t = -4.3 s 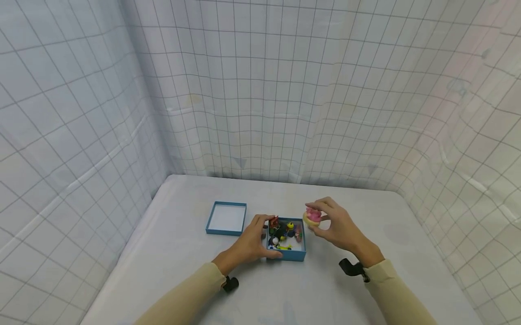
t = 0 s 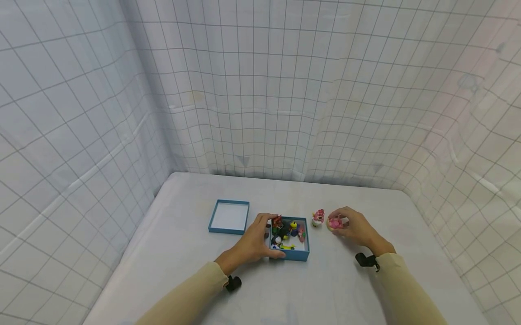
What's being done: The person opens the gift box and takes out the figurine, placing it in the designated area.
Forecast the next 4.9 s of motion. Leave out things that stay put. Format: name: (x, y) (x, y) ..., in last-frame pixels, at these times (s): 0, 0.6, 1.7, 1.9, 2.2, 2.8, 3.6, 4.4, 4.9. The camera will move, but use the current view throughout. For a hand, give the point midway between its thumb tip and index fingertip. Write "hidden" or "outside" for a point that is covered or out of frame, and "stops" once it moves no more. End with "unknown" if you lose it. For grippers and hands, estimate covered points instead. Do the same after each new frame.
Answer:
right hand: (323, 225) (324, 222) (325, 214) (323, 213) (317, 212) (304, 217) (289, 225) (279, 229) (277, 230)

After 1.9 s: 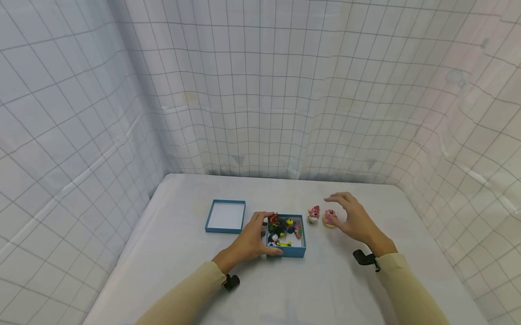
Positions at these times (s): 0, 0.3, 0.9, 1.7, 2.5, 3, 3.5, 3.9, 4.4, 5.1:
right hand: (318, 209) (313, 209) (299, 214) (285, 223) (276, 227) stops

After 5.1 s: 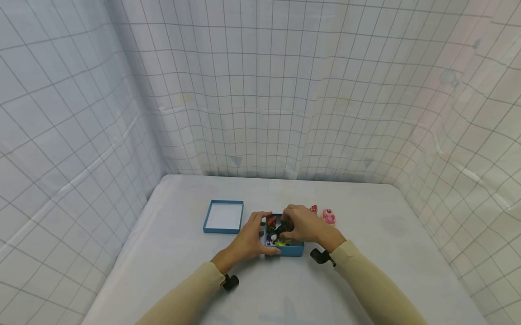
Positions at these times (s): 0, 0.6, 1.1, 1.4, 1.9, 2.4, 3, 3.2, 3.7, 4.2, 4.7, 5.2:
black dragon figurine with yellow base: (286, 226) (287, 225) (291, 225) (292, 223) (296, 220) (301, 217) (308, 212) (311, 210) (317, 205) (325, 203) (334, 202) (339, 203)
right hand: (274, 230) (276, 228) (280, 227) (281, 225) (286, 221) (289, 217) (295, 211) (298, 209) (305, 206) (314, 203) (323, 202) (329, 203)

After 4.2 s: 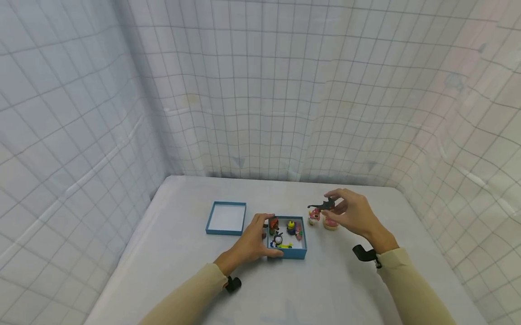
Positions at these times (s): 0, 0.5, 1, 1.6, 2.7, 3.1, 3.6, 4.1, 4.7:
black dragon figurine with yellow base: (328, 206) (337, 205) (343, 206) (349, 209) (355, 218) stops
right hand: (317, 205) (325, 205) (331, 205) (336, 208) (342, 217) stops

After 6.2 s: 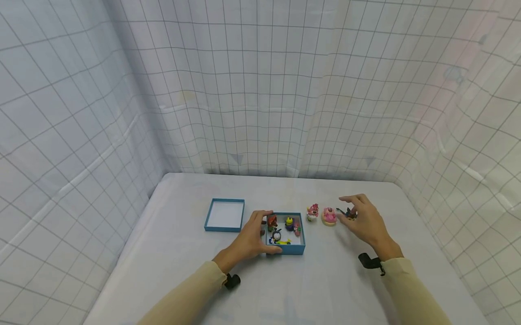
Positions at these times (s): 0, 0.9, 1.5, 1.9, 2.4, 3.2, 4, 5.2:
right hand: (330, 208) (318, 209) (306, 212) (295, 215) (282, 220) (268, 222) stops

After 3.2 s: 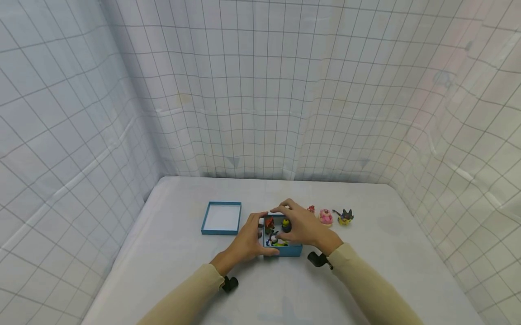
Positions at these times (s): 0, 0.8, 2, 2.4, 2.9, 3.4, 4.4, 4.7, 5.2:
red and brown figurine: (269, 224) (269, 224) (271, 224) (272, 224) (273, 223) (274, 221) (280, 220) (283, 219) (288, 218)
right hand: (265, 224) (261, 226) (262, 225) (263, 225) (263, 225) (265, 223) (270, 220) (272, 219) (277, 218)

